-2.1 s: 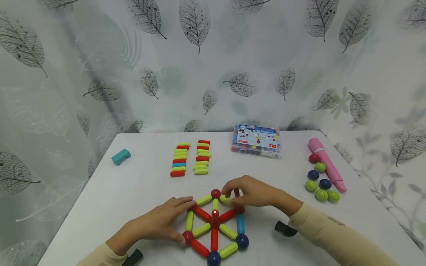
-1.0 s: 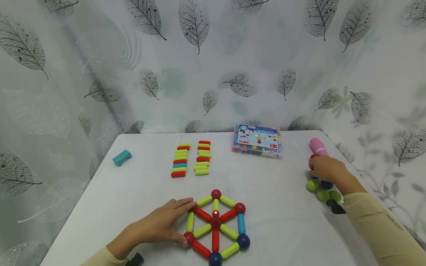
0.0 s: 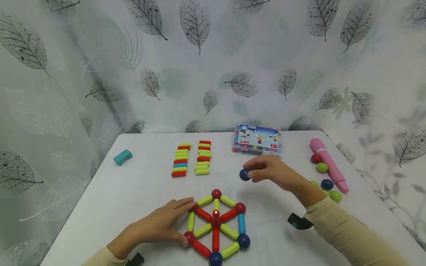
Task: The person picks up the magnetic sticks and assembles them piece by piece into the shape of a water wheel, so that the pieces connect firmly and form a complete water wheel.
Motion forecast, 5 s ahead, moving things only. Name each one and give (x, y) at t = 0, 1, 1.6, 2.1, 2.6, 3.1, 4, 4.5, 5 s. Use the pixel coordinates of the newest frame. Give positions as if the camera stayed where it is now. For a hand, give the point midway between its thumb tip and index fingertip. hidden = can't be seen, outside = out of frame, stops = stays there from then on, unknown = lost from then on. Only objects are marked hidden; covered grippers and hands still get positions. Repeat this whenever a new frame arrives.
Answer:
dark blue magnetic ball: (245, 174) (215, 208) stops
yellow-green magnetic stick: (202, 172) (202, 172) (202, 172) (200, 173) (199, 174) (200, 174) (213, 179) (216, 185) (216, 186)
right hand: (248, 171) (216, 201) (203, 169) (201, 171) (200, 174) (200, 175) (213, 179) (216, 185) (216, 186)

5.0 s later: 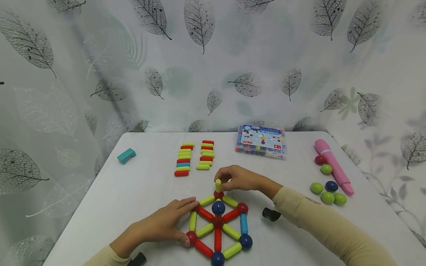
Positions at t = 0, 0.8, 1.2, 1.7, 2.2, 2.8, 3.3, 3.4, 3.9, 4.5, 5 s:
yellow-green magnetic stick: (203, 167) (203, 167) (203, 167) (203, 167) (202, 167) (201, 167) (200, 170) (200, 170) (201, 169) (216, 164) (219, 174)
right hand: (219, 186) (219, 186) (219, 179) (204, 166) (204, 168) (201, 168) (201, 171) (201, 171) (202, 169) (214, 163) (219, 170)

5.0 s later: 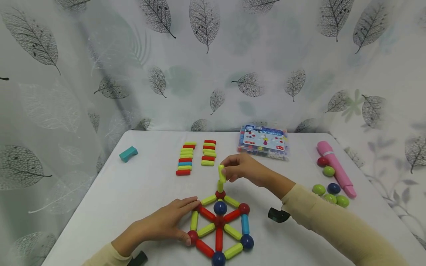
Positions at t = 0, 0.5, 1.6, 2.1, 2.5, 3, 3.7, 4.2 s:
yellow-green magnetic stick: (222, 174) (221, 186) stops
red magnetic ball: (322, 162) (322, 162) (322, 162) (322, 162) (322, 162) (321, 161) (311, 157) (272, 149)
green magnetic ball: (329, 199) (329, 199) (329, 199) (329, 199) (329, 199) (329, 199) (338, 205) hidden
right hand: (222, 170) (222, 182) (222, 184) (221, 181) (271, 156) (322, 157) (311, 155) (271, 148)

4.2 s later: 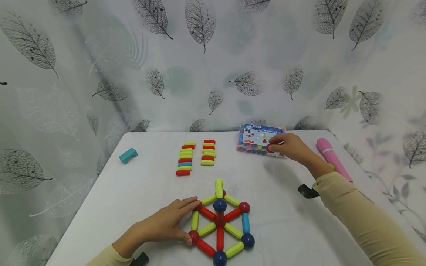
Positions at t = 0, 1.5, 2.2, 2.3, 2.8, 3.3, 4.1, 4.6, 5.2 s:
red magnetic ball: (271, 148) (219, 175) stops
right hand: (270, 146) (219, 172) (217, 174) (217, 174) (217, 174) (221, 165) (208, 164) (205, 166) (211, 163)

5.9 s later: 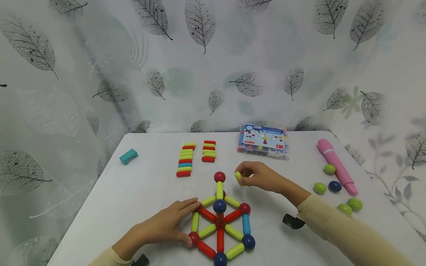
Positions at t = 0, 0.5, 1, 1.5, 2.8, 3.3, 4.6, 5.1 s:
yellow-green magnetic stick: (240, 178) (246, 200) stops
green magnetic ball: (320, 188) (320, 188) (320, 188) (320, 188) (300, 187) (257, 187) (248, 193) (248, 193)
left hand: (201, 222) (201, 223) (201, 223) (201, 223) (201, 222) (201, 222) (201, 220) (188, 177)
right hand: (239, 179) (246, 200) (247, 202) (289, 174) (299, 187) (259, 185) (248, 192) (249, 195)

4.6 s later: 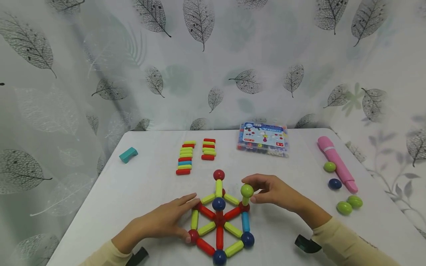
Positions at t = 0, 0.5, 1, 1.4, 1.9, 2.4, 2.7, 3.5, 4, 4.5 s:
red magnetic stick: (183, 171) (183, 171) (185, 172) (185, 173) (192, 176) (216, 173) (231, 183) (236, 193) (236, 196) (232, 197)
left hand: (200, 218) (188, 175) (184, 177) (185, 177) (192, 180) (215, 179) (231, 187) (236, 199) (237, 201) (227, 193)
right hand: (247, 190) (248, 193) (248, 194) (249, 197) (249, 202) stops

